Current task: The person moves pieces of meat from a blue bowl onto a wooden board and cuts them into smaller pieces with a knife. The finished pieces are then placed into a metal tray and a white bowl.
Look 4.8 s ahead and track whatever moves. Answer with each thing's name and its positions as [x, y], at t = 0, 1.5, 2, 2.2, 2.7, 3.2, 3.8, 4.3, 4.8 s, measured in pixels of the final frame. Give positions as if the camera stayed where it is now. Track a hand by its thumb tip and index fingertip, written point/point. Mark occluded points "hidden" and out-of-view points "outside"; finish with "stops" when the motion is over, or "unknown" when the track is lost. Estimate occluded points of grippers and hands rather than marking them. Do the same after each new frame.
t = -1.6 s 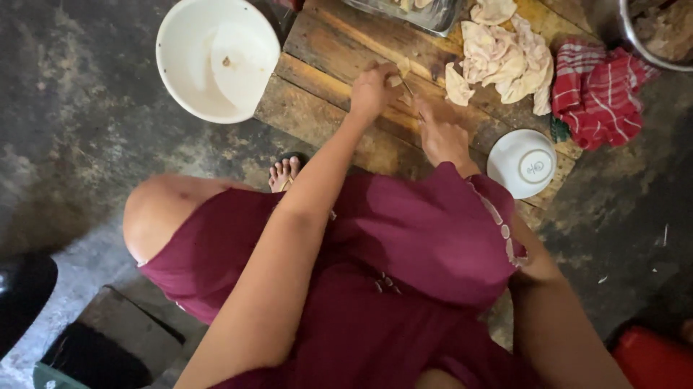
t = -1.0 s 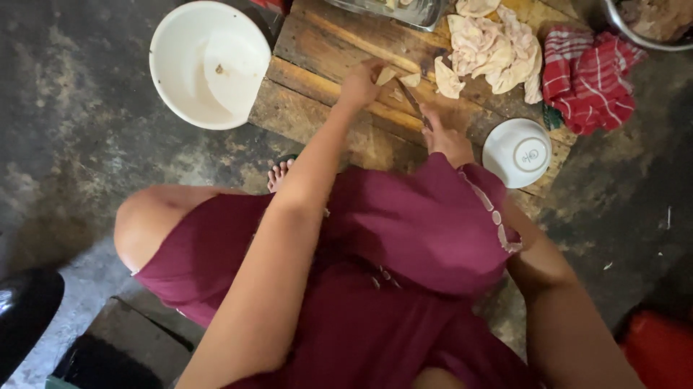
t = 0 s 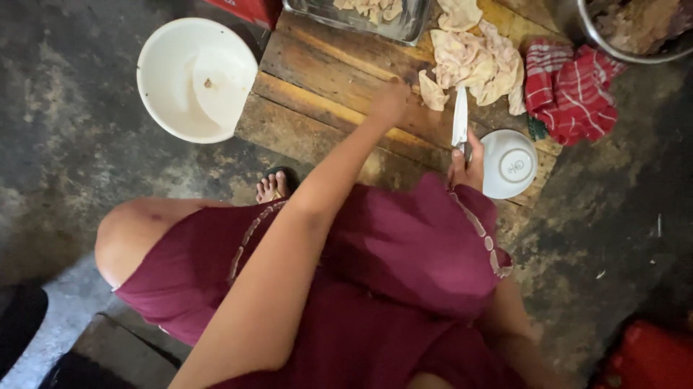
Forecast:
kitchen knife with brown handle: [460, 124] [412, 106] [407, 109] [407, 108] [394, 105] [435, 112] [428, 115] [394, 93] [404, 107]
pale strip of chicken skin: [431, 92] [399, 107] [392, 95] [391, 97] [391, 90] [396, 89] [391, 83] stops
left hand: [408, 97]/[406, 94] [391, 105]/[391, 103] [382, 89]/[381, 79] [379, 84]/[382, 78] [380, 92]/[382, 85] [365, 80]/[364, 77] [383, 91]/[387, 86] [382, 91]/[383, 88] [380, 87]/[382, 84]
right hand: [455, 152]/[466, 130] [419, 129]/[423, 106] [414, 133]/[417, 112] [416, 133]/[418, 109] [403, 126]/[403, 107] [432, 131]/[438, 109] [432, 148]/[435, 121] [403, 121]/[405, 93] [413, 140]/[414, 115]

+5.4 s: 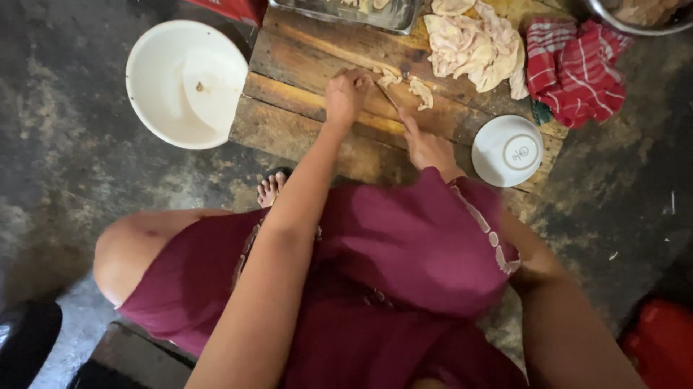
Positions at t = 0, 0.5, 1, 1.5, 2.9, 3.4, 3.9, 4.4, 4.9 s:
kitchen knife with brown handle: [392, 102] [372, 94] [390, 100] [373, 91] [453, 120] [386, 101] [395, 104] [386, 104] [454, 100]
pale strip of chicken skin: [386, 79] [382, 80] [386, 77] [383, 77] [417, 100] [377, 84] [369, 81] [393, 81] [423, 68]
left hand: [364, 83]/[363, 78] [356, 82]/[355, 80] [363, 74]/[359, 77] [352, 81]/[352, 77] [415, 98]/[416, 90] [370, 81]/[366, 83] [363, 77]/[360, 74] [363, 65]/[360, 64] [419, 80]/[421, 82]
right hand: [405, 132]/[403, 107] [388, 120]/[382, 93] [402, 124]/[401, 98] [388, 121]/[383, 94] [451, 150]/[461, 128] [397, 127]/[395, 101] [405, 133]/[404, 106] [397, 134]/[396, 107] [453, 129]/[464, 107]

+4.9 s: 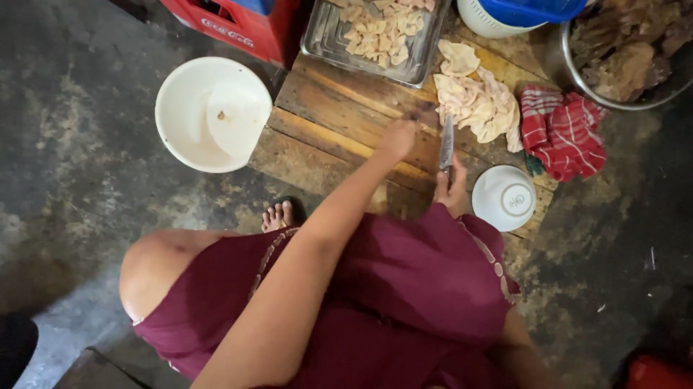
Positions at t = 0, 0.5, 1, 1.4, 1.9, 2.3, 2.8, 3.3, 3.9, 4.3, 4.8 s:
kitchen knife with brown handle: [446, 148] [448, 151] [449, 144] [454, 140] [431, 134] [394, 133] [411, 160] [400, 141] [420, 136] [414, 133] [386, 129]
pinkish piece of chicken skin: hidden hidden [441, 113] [436, 117] [400, 128] [385, 125] [390, 132] [391, 114] [383, 115] [385, 112] [369, 117]
left hand: [413, 128]/[414, 130] [425, 100]/[436, 91] [427, 113]/[441, 104] [421, 118]/[434, 99] [398, 125]/[395, 120] [371, 118]/[365, 115] [361, 108]/[357, 111] [387, 134]/[384, 133] [368, 109]/[369, 104] [383, 112]/[373, 106] [368, 119]/[368, 116]
right hand: [444, 173]/[454, 154] [443, 174]/[454, 159] [447, 169]/[455, 152] [458, 163]/[468, 145] [437, 160]/[443, 140] [401, 151]/[401, 129] [422, 192]/[422, 166] [409, 169]/[409, 152] [423, 160]/[428, 139] [419, 161]/[423, 139] [395, 156]/[393, 132]

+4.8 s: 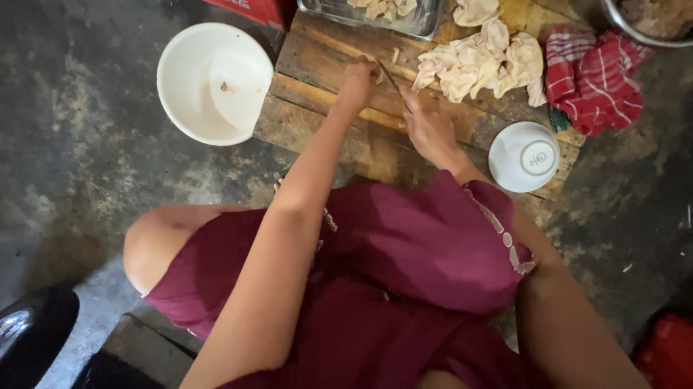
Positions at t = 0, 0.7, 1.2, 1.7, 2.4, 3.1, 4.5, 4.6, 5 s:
kitchen knife with brown handle: [394, 85] [383, 84] [379, 88] [401, 102] [405, 110] [399, 117] [426, 103] [408, 96] [398, 91]
pinkish piece of chicken skin: [378, 73] [378, 75] [380, 77] [378, 82] [381, 80] [389, 79] [383, 83] [383, 83] [379, 99]
left hand: [377, 76]/[377, 73] [369, 75]/[368, 73] [364, 78]/[363, 75] [368, 75]/[368, 70] [366, 79]/[369, 73] [359, 68]/[358, 64] [381, 79]/[373, 67] [377, 77]/[370, 70] [380, 81]/[374, 75]
right hand: [405, 115]/[403, 89] [398, 114]/[392, 91] [393, 119]/[388, 94] [410, 130]/[410, 103] [422, 139]/[416, 114] [412, 145]/[412, 122] [430, 132]/[437, 110] [416, 125]/[419, 100] [407, 120]/[408, 94]

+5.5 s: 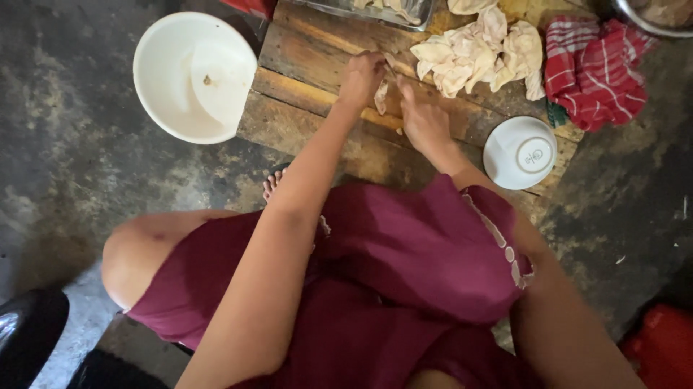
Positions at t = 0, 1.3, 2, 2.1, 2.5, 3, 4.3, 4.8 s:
kitchen knife with brown handle: [394, 76] [392, 81] [408, 93] [417, 114] [386, 75] [398, 94] [403, 96] [386, 82]
pinkish piece of chicken skin: [382, 91] [386, 62] [388, 66] [375, 65] [377, 61] [377, 73] [380, 66] [385, 69]
left hand: [382, 67]/[384, 58] [372, 65]/[367, 57] [378, 65]/[375, 54] [372, 63]/[368, 55] [368, 59]/[366, 55] [369, 60]/[364, 56] stops
right hand: [403, 101]/[402, 75] [405, 115]/[405, 87] [421, 138]/[425, 109] [424, 142]/[427, 113] [401, 107]/[394, 78] [412, 125]/[412, 100] [418, 130]/[419, 104] [402, 118]/[396, 91]

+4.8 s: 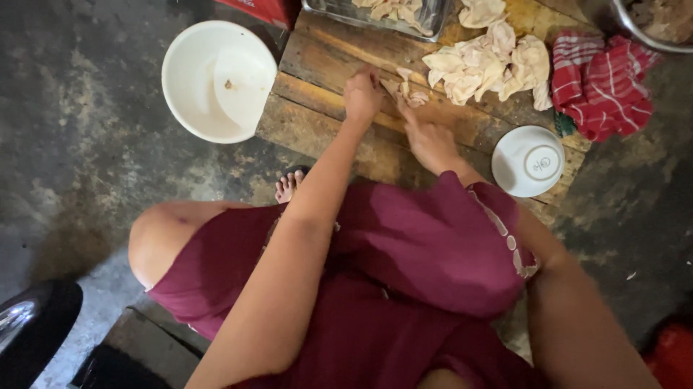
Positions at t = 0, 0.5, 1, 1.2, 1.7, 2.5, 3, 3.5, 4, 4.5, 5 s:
kitchen knife with brown handle: [393, 98] [391, 101] [395, 103] [403, 110] [415, 116] [415, 116] [415, 116] [415, 116] [415, 116] [420, 132] [461, 153]
pinkish piece of chicken skin: [392, 88] [395, 89] [393, 84] [396, 84] [388, 80] [387, 77] [396, 79] [391, 85] [401, 85] [417, 78] hidden
flat pink packet: hidden hidden hidden hidden hidden outside [664, 179] [568, 297] [499, 380] hidden hidden
left hand: [374, 82]/[373, 79] [373, 85]/[373, 85] [381, 91]/[381, 91] [375, 81]/[374, 80] [378, 74]/[376, 66] [380, 70]/[376, 64] [386, 83]/[383, 72] [377, 85]/[378, 74] [402, 90]/[394, 63] [415, 85]/[421, 69] [390, 88]/[397, 81]
right hand: [408, 130]/[402, 105] [403, 128]/[401, 104] [405, 129]/[404, 107] [418, 141]/[415, 117] [525, 99]/[529, 87] outside [595, 360]/[613, 363] [543, 358]/[550, 347] [493, 213]/[489, 204] [445, 159]/[442, 137] [471, 191]/[474, 175]

